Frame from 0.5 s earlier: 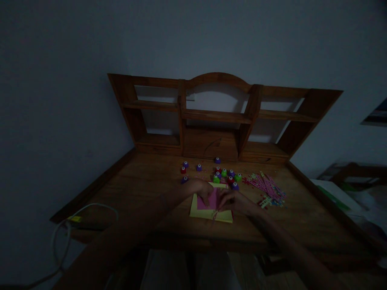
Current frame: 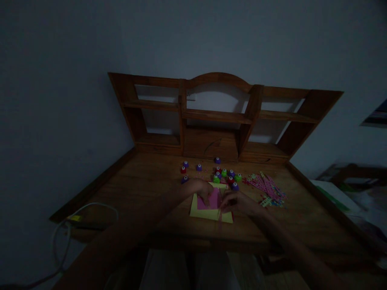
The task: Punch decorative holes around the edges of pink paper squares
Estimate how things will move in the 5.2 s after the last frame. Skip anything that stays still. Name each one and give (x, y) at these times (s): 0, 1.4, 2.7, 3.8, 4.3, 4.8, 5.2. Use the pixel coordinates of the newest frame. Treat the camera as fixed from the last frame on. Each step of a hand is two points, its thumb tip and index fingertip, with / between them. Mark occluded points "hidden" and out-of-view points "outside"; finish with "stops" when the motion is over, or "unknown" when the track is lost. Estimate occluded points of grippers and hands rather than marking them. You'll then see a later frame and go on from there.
pink paper square: (207, 200) (213, 200) (239, 218) (245, 217) (244, 213) (234, 210) (218, 198)
punched pink paper strip: (220, 212) (263, 196) hidden hidden hidden hidden hidden
left hand: (206, 207)/(203, 199) (210, 212)/(216, 204) (215, 213)/(218, 215) (200, 197)/(201, 198) (215, 211)/(218, 220) (216, 208)/(211, 215) (208, 203)/(208, 189)
right hand: (225, 213)/(221, 209) (268, 197)/(266, 192) (237, 218)/(242, 229) (241, 219)/(253, 238) (243, 211)/(248, 224) (234, 209)/(233, 212) (224, 200)/(219, 195)

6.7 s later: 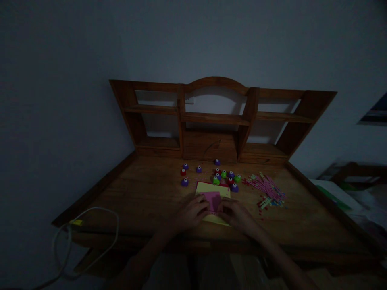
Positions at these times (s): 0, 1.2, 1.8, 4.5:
left hand: (211, 212)/(209, 214) (210, 211)/(210, 214) (210, 213)/(211, 208) (200, 219)/(209, 206)
right hand: (219, 213)/(219, 214) (219, 210)/(218, 209) (215, 211)/(217, 207) (228, 212)/(226, 207)

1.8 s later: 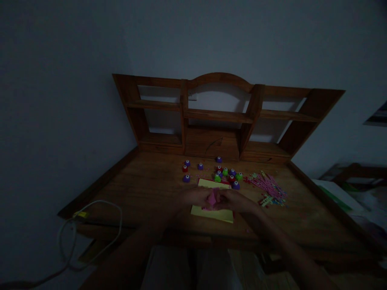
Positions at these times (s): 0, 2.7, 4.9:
pink paper square: (212, 199) (213, 200) (204, 200)
left hand: (211, 209)/(212, 205) (201, 215)/(211, 203) (204, 207)/(209, 200)
right hand: (217, 207)/(218, 203) (229, 209)/(228, 204) (207, 215)/(205, 214)

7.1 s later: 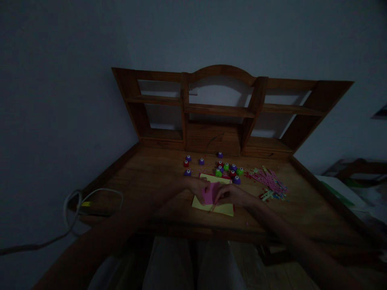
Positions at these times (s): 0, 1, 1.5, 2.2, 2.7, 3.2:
punched pink paper strip: (215, 203) (221, 205) (222, 207) (260, 181) hidden hidden
right hand: (219, 206)/(216, 204) (226, 206)/(223, 205) (227, 205)/(224, 204) (261, 183)/(258, 185) (272, 231)/(263, 215) (274, 212)/(270, 198)

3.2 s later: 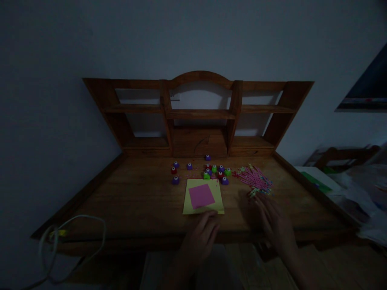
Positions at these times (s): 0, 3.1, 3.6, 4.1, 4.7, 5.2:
red craft punch: (208, 166) (206, 158) hidden hidden (205, 160) (205, 160)
purple craft punch: (209, 172) (209, 172) (209, 168) (209, 164) stops
red craft punch: (220, 175) (220, 175) (220, 175) (220, 174) (219, 167) (218, 162)
purple craft punch: (224, 181) (229, 158) stops
green craft punch: (228, 172) (228, 172) (226, 162) hidden hidden (225, 162)
left hand: (215, 229)/(222, 223) (209, 162)/(211, 159) unknown
right hand: (259, 209)/(254, 196) (229, 161)/(226, 157) (228, 165)/(223, 161) (223, 168)/(220, 161) (219, 162)/(216, 160) unknown

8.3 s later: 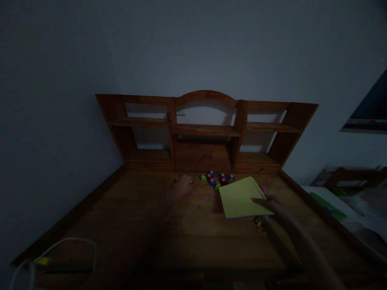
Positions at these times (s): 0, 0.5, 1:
yellow-topped paper stack: (243, 198) (250, 189) (257, 181)

